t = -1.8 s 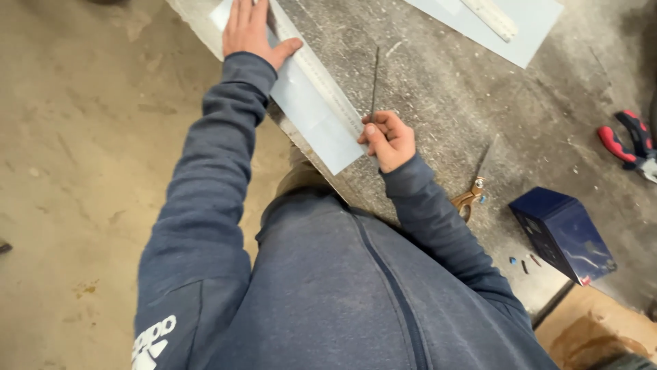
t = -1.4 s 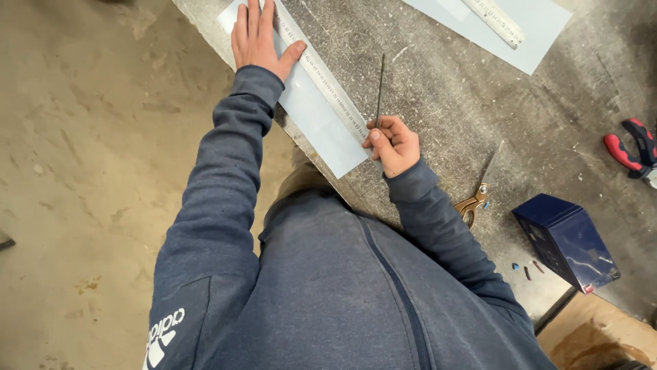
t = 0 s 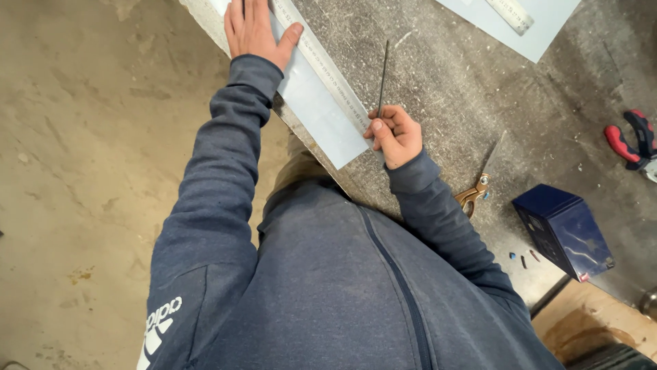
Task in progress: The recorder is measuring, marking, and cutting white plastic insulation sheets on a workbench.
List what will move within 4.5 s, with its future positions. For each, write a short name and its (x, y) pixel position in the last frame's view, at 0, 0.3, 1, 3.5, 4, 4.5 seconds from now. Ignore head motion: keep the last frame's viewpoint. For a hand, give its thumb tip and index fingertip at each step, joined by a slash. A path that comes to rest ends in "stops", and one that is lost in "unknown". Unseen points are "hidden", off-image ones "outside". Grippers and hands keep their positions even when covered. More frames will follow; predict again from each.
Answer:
white plastic insulation strip: (305, 82) (306, 84) (307, 88) (314, 84) (302, 81) (291, 79)
long steel ruler: (351, 105) (360, 113) (365, 118) (370, 111) (379, 125) (365, 130)
thin metal scribing tool: (383, 84) (413, 74) (415, 143) hidden (424, 156) (402, 170)
right hand: (376, 121)/(371, 116) (398, 111)/(392, 106) (411, 134)/(412, 130) (381, 84)/(378, 83) (401, 150)/(406, 134) (386, 169)/(384, 150)

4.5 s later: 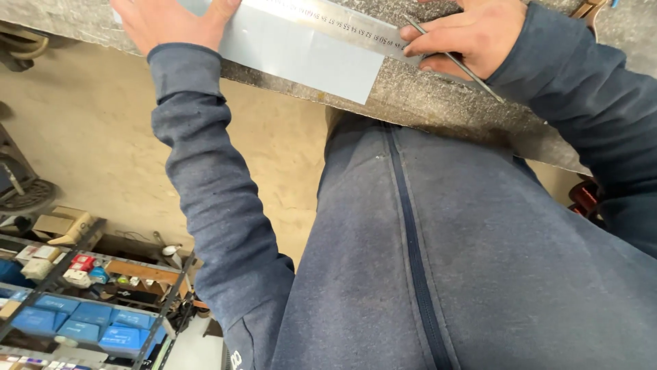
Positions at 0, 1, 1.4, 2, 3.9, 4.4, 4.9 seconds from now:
white plastic insulation strip: (262, 36) (256, 32) (258, 31) (259, 31) hidden (261, 64) (256, 61)
long steel ruler: (378, 37) (372, 39) (375, 41) (374, 44) hidden (338, 53) (326, 49)

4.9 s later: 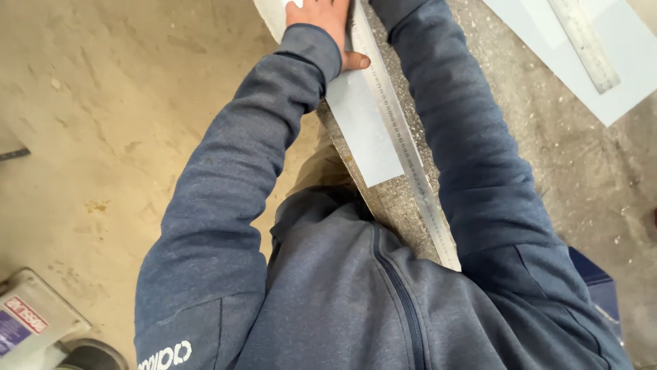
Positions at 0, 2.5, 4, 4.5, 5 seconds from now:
white plastic insulation strip: (349, 92) (370, 85) hidden hidden (387, 104)
long steel ruler: (398, 132) (419, 131) hidden hidden (436, 165)
thin metal scribing tool: hidden (438, 37) (455, 97) (449, 93) (443, 90)
left hand: (365, 62)/outside (383, 50)/outside unknown
right hand: (347, 21)/(342, 18) (400, 34)/(409, 35) (421, 91)/(427, 88) unknown

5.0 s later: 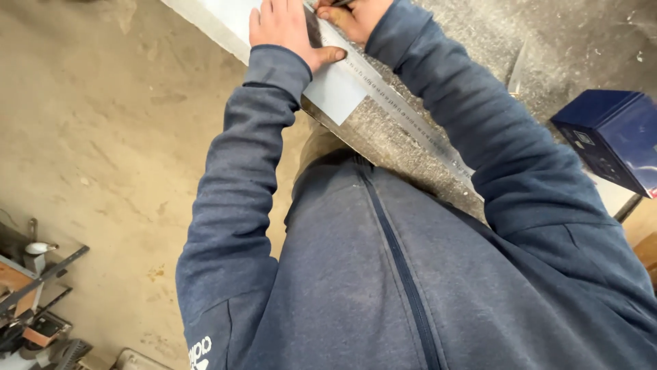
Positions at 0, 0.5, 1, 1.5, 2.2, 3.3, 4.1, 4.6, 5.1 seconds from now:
white plastic insulation strip: (293, 43) (278, 8) (277, 14) (275, 21) (268, 25) (270, 52) (252, 69) (266, 37) hidden
long steel ruler: (372, 82) (370, 79) (368, 78) (369, 78) (370, 76) hidden (405, 99) (403, 96) (412, 72)
thin metal scribing tool: (339, 3) (363, 5) (408, 44) (423, 63) (446, 39) hidden (436, 162) (443, 171) (506, 228)
left hand: (341, 52)/(301, 4) (339, 54)/(301, 4) (340, 46)/outside (338, 46)/outside (342, 50)/outside (229, 38)/outside (156, 57)/(143, 39) (281, 118)/(283, 107) unknown
right hand: (323, 14)/(321, 9) (331, 17)/(335, 10) (378, 57)/(382, 48) (389, 73)/(391, 65) (402, 58)/(402, 53) unknown

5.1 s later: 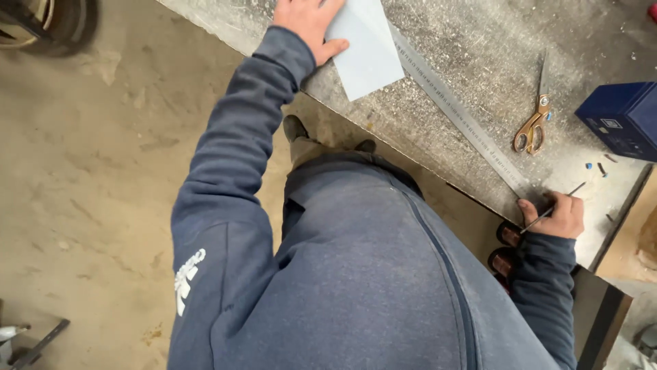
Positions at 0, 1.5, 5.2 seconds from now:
white plastic insulation strip: hidden (301, 30) (301, 53)
long steel ruler: (436, 87) (386, 66) (367, 62)
thin metal scribing tool: (552, 209) (407, 83) hidden
right hand: (522, 200)/(547, 202) (389, 92)/(394, 70) outside

